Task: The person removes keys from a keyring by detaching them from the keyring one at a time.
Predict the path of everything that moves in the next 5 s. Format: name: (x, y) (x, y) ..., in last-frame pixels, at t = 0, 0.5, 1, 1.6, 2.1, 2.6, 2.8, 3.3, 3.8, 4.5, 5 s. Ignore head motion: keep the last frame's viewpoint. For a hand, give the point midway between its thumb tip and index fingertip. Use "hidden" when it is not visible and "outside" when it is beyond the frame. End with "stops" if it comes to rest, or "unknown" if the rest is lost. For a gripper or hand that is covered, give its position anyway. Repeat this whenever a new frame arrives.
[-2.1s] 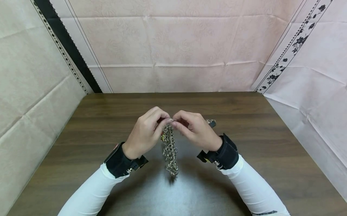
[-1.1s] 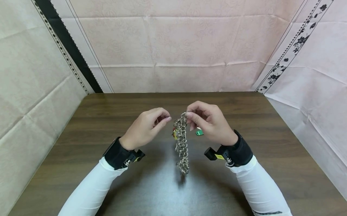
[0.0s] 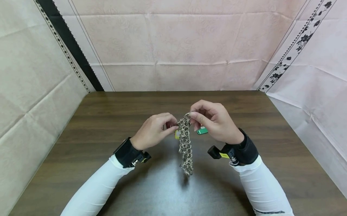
large metal keyring holder with many small rings: (185, 144) (185, 142) (183, 145) (176, 146) (172, 144) (170, 146) (171, 147) (176, 146) (180, 149) (179, 142) (177, 141)
key with yellow tag: (177, 133) (173, 129) (170, 125) (163, 128) (163, 127) (164, 127) (164, 128) (166, 131) (171, 135) (170, 131) (170, 132)
left hand: (176, 127) (172, 122) (169, 116) (168, 116) (169, 117) (169, 117) (170, 118) (172, 120) stops
right hand: (190, 117) (190, 117) (185, 122) (177, 131) unknown

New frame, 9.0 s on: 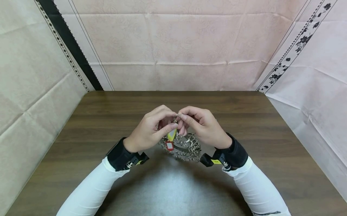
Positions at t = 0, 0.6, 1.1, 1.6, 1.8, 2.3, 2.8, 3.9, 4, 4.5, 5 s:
large metal keyring holder with many small rings: (181, 142) (180, 145) (179, 146) (177, 146) (177, 146) (178, 147) (177, 145) (176, 142) (176, 142) (175, 142) (173, 140)
key with yellow tag: (172, 133) (170, 138) (166, 132) (162, 123) (161, 124) (161, 129) (169, 127) (171, 130) (173, 129) (175, 131) (174, 132)
left hand: (176, 123) (174, 127) (169, 123) (167, 122) (166, 122) (167, 125) (172, 127) (170, 120) stops

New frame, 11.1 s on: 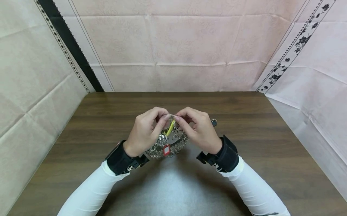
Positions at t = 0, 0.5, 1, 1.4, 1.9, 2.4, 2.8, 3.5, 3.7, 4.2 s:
large metal keyring holder with many small rings: (168, 140) (170, 138) (169, 139) (171, 141) (175, 145) (174, 147) (173, 143) (171, 140) (170, 139) (169, 137)
key with yellow tag: (171, 128) (170, 128) (172, 129) (176, 129) (179, 132) (179, 132) (177, 130) (174, 128) (174, 128) (171, 131)
left hand: (168, 118) (167, 117) (168, 117) (170, 118) (173, 122) (173, 123) (171, 120) (170, 119) (169, 118) (167, 116)

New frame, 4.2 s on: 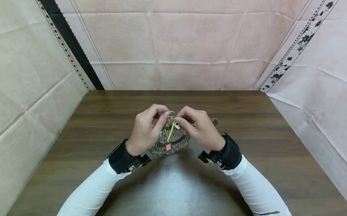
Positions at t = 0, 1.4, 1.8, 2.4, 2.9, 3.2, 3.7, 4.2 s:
key with yellow tag: (172, 130) (191, 110) (194, 110) (194, 118) (194, 123) (197, 123) stops
left hand: (168, 115) (162, 109) stops
right hand: (175, 121) (193, 107) (196, 106) (193, 113) (196, 117) (201, 119) (202, 122) (193, 118)

